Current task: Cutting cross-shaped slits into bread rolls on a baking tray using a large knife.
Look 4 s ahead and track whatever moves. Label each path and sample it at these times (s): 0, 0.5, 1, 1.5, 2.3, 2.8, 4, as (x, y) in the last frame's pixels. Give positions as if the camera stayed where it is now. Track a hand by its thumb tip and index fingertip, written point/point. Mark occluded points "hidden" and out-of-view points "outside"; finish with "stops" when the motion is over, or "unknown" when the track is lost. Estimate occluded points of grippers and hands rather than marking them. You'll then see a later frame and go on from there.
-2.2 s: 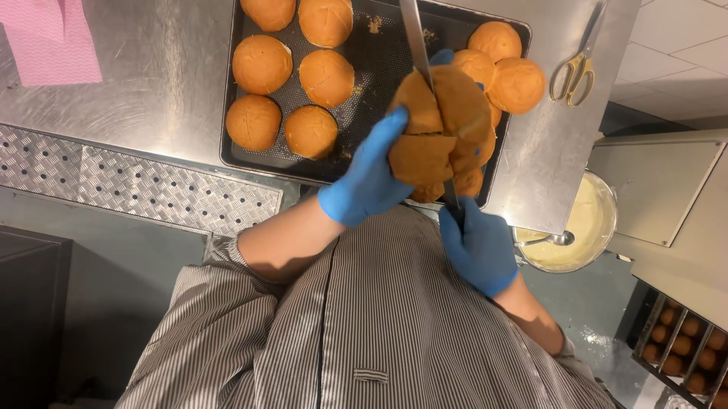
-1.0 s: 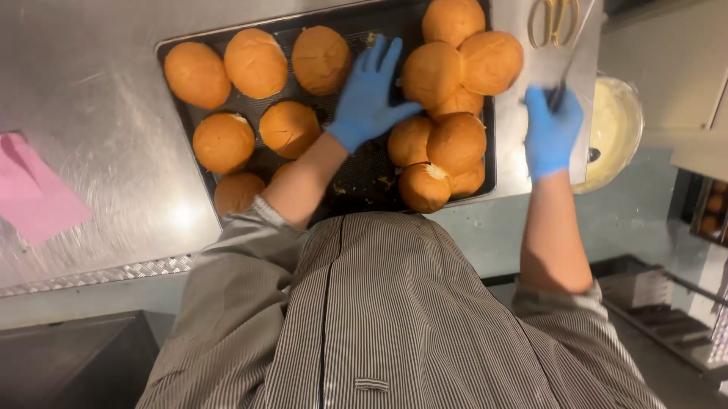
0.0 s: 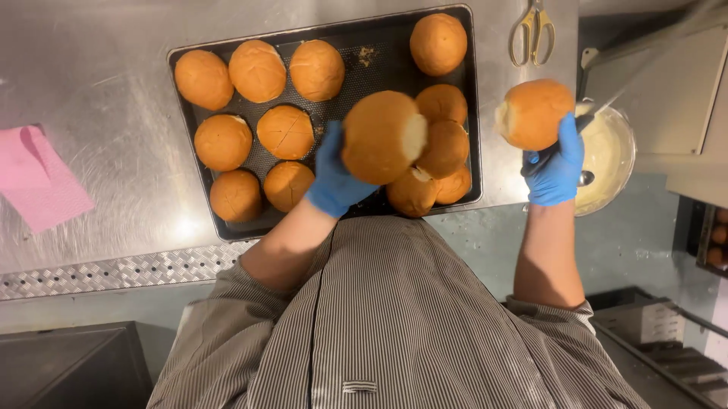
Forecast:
large knife with black handle: (637, 70) (643, 62) (387, 81) (383, 92) (369, 97) (390, 79) (372, 80)
round bread roll: (383, 137) (313, 149) (307, 123) (334, 140) (340, 143) (319, 114) (332, 124)
round bread roll: (536, 115) (471, 137) stops
left hand: (332, 122)/(381, 112) (295, 116)/(369, 77) (321, 106)/(380, 77) (355, 135)/(388, 103) (311, 104)/(386, 96) (328, 88)/(382, 67) (325, 115)/(376, 82)
right hand: (568, 114)/(554, 101) (571, 132)/(566, 135) (434, 194)/(433, 182) (427, 206)/(433, 198) (440, 200)/(439, 196) (436, 199)/(443, 195) (428, 199)/(434, 194)

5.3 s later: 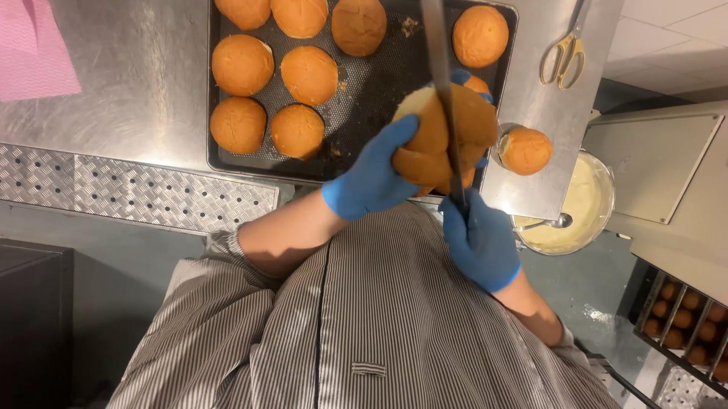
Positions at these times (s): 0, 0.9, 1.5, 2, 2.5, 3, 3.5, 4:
large knife with black handle: (446, 102) (417, 94) (525, 101) (505, 32) (507, 39) (416, 87) (411, 84) (415, 90)
round bread roll: (444, 134) (422, 113) (380, 99) (330, 59) stops
round bread roll: (480, 36) (480, 36) (480, 36) (458, 61) (443, 56) (367, 97) (370, 109) (381, 111)
left hand: (410, 122)/(447, 123) (384, 101)/(424, 85) (387, 105)/(365, 70) (408, 141)/(392, 100) (406, 68)/(405, 60) (329, 90)/(386, 71) (369, 129)/(400, 74) (374, 123)/(416, 95)
right hand: (445, 210)/(447, 206) (439, 203)/(445, 199) (502, 141)/(513, 158) (482, 48)/(486, 58) (459, 84)/(470, 78) (436, 185)/(445, 173) (430, 184)/(442, 175) (428, 196)/(439, 191)

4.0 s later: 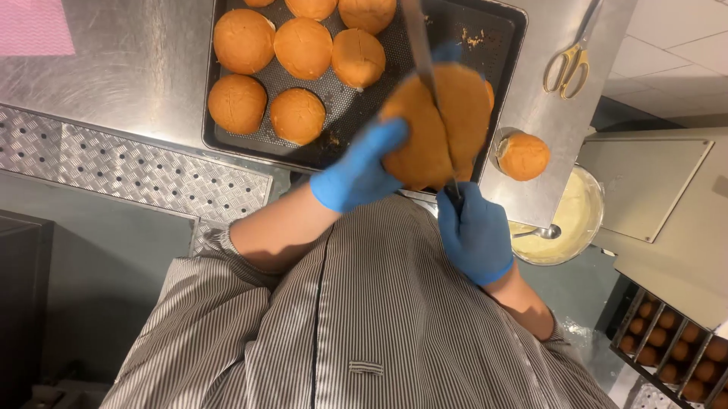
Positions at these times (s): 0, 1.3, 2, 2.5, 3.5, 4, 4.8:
large knife with black handle: (432, 91) (435, 99) (421, 101) (391, 102) (420, 103) (431, 101) (413, 95)
round bread roll: (436, 125) (434, 122) (449, 134) (420, 118) (416, 99) (433, 128) (407, 97)
left hand: (394, 126)/(436, 98) (386, 106)/(429, 88) (395, 121)/(444, 96) (350, 67)/(428, 71) (364, 78)/(413, 66) (388, 116)/(432, 104) (384, 94)/(396, 75)
right hand: (439, 201)/(450, 196) (451, 207)/(459, 201) (437, 207)/(447, 206) (456, 208)/(465, 199) (440, 228)/(445, 223) (437, 217)/(443, 209) (429, 195)/(437, 190)

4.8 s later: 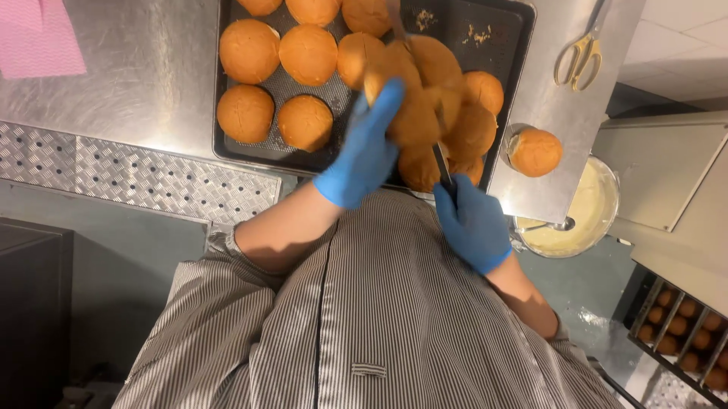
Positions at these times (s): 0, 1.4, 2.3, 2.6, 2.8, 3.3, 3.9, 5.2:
large knife with black handle: (421, 91) (663, 124) (461, 96) (451, 97) (453, 98) (435, 98) (431, 98) (426, 94)
round bread roll: (413, 93) (350, 131) stops
round bread roll: (471, 132) (578, 114) (559, 116) stops
round bread roll: (419, 167) (420, 177) (432, 122) (428, 121) (435, 120) (437, 133) (446, 137) (427, 116)
left hand: (391, 91)/(403, 72) (408, 192)/(409, 161) (379, 92)/(441, 90) (385, 99)/(444, 77) (395, 101)/(450, 74) (398, 114)/(430, 101) (400, 115)/(448, 107) (383, 97)/(432, 89)
right hand: (439, 193)/(447, 188) (592, 119)/(606, 127) (474, 207)/(471, 191) (469, 214)/(471, 199) (471, 211)/(471, 198) (453, 210)/(458, 203) (455, 195)/(457, 192) (450, 204)/(458, 198)

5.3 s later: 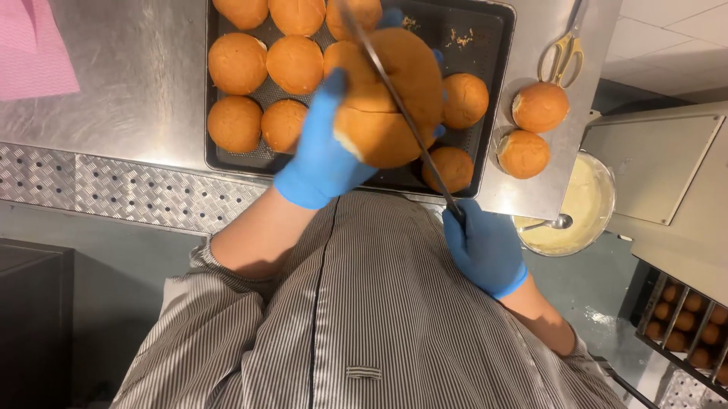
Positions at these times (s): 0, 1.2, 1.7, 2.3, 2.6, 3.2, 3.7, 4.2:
large knife with black handle: (396, 97) (452, 94) (412, 86) (425, 81) (418, 85) (563, 90) (545, 88) (512, 112)
round bread roll: (388, 99) (416, 104) (402, 93) (426, 113) (418, 101) (441, 75) (438, 41) (438, 41)
round bread roll: (464, 100) (464, 100) (464, 100) (464, 100) (464, 100) (464, 100) (513, 132) (495, 133)
left hand: (347, 77)/(407, 79) (364, 81)/(418, 68) (367, 84)/(417, 84) (380, 100)/(421, 87) (365, 74)/(421, 66) (421, 51)/(422, 45) (471, 129)/(459, 92) (454, 116)/(436, 95)
right hand: (448, 215)/(455, 211) (462, 216)/(458, 205) (445, 213)/(448, 205) (440, 204)/(447, 201) (443, 216)/(449, 209) (510, 174)/(507, 185) (501, 143)/(501, 133) (503, 131)/(497, 127)

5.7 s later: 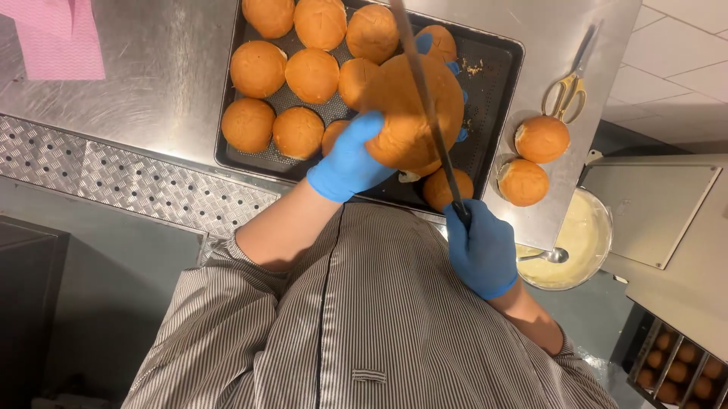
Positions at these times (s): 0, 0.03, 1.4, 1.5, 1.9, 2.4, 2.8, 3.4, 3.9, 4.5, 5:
large knife with black handle: (425, 100) (429, 100) (413, 111) (445, 118) (453, 113) (436, 115) (427, 111) (455, 120) (448, 109) (445, 109) (492, 116)
round bread roll: (414, 111) (414, 111) (436, 141) (431, 130) (435, 122) (443, 133) (444, 130) (420, 116) (438, 117) (459, 122) (478, 122)
left hand: (376, 120)/(417, 98) (375, 120)/(418, 99) (388, 101)/(447, 108) (394, 103)/(442, 99) (387, 98)/(434, 97) (397, 120)/(434, 111) (389, 120)/(438, 111) (359, 91)/(426, 82) (393, 104)/(439, 95) (403, 106)/(453, 97) (448, 114)/(450, 102)
right hand: (450, 213)/(458, 208) (450, 213)/(458, 208) (460, 216)/(467, 210) (471, 226)/(477, 222) (467, 227)/(469, 225) (458, 231)/(462, 226) (451, 226)/(457, 222) (468, 233)/(464, 221) (450, 217)/(449, 212) (450, 226)/(457, 221) (497, 212)/(502, 211)

